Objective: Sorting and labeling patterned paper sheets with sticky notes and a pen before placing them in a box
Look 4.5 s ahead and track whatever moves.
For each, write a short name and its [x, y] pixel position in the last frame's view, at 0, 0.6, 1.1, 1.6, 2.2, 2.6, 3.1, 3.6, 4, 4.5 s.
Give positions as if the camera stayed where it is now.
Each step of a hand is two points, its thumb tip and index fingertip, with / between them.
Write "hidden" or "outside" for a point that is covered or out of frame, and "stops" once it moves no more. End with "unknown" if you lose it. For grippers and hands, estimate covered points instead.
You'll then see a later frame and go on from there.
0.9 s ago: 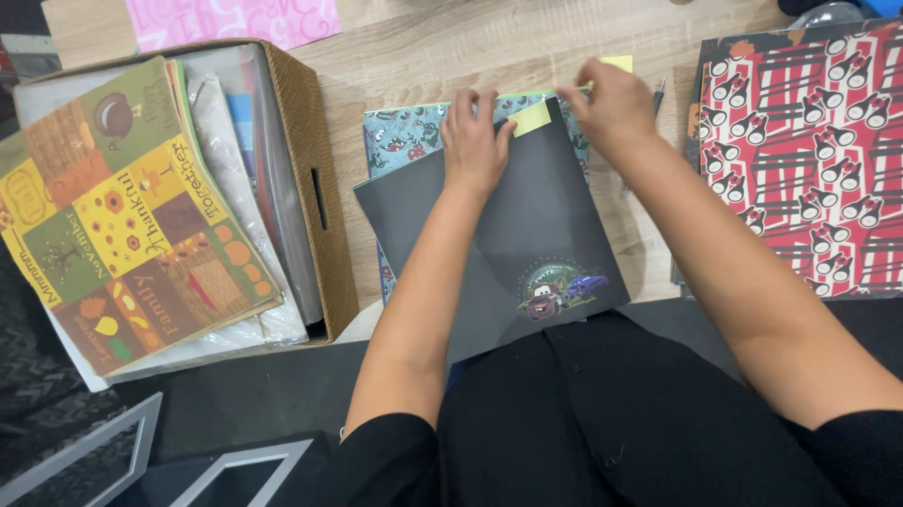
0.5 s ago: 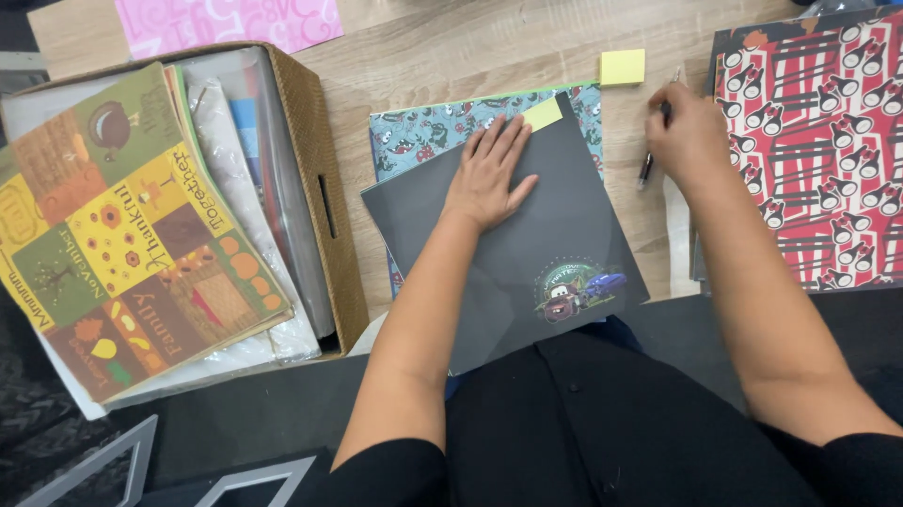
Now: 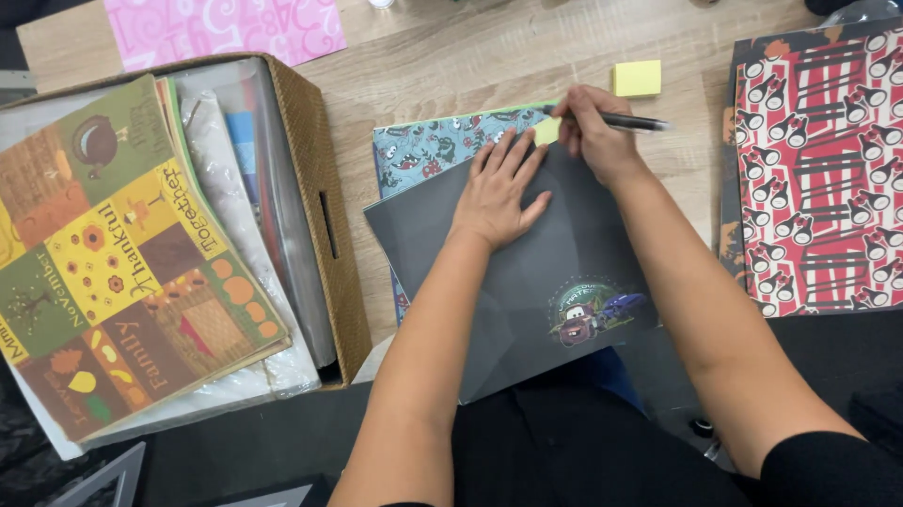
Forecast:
black pen: [615, 120] [605, 109] [601, 115] [601, 116] [606, 113] [605, 113] [603, 114] [639, 95] [652, 128] [666, 111]
dark gray paper sheet with cartoon cars: [514, 258] [514, 258] [514, 258] [514, 258] [514, 258] [514, 258] [514, 258] [514, 258] [514, 258] [585, 249]
left hand: [548, 194]/[545, 146] [553, 201]/[545, 152] [552, 200]/[546, 151] [551, 197]/[546, 150] [550, 196]/[545, 149] [549, 195]/[545, 148] [549, 195]/[544, 148] [538, 186]/[507, 136] [524, 172]/[509, 145] [567, 158]/[537, 130]
right hand: [572, 85]/[556, 115] [557, 119]/[558, 129] [555, 121]/[560, 130] [560, 124]/[569, 131] [562, 122]/[577, 129] [565, 120]/[577, 128] [568, 116]/[580, 127] [585, 103]/[590, 113] [647, 145]/[665, 146] [691, 229]/[683, 206]

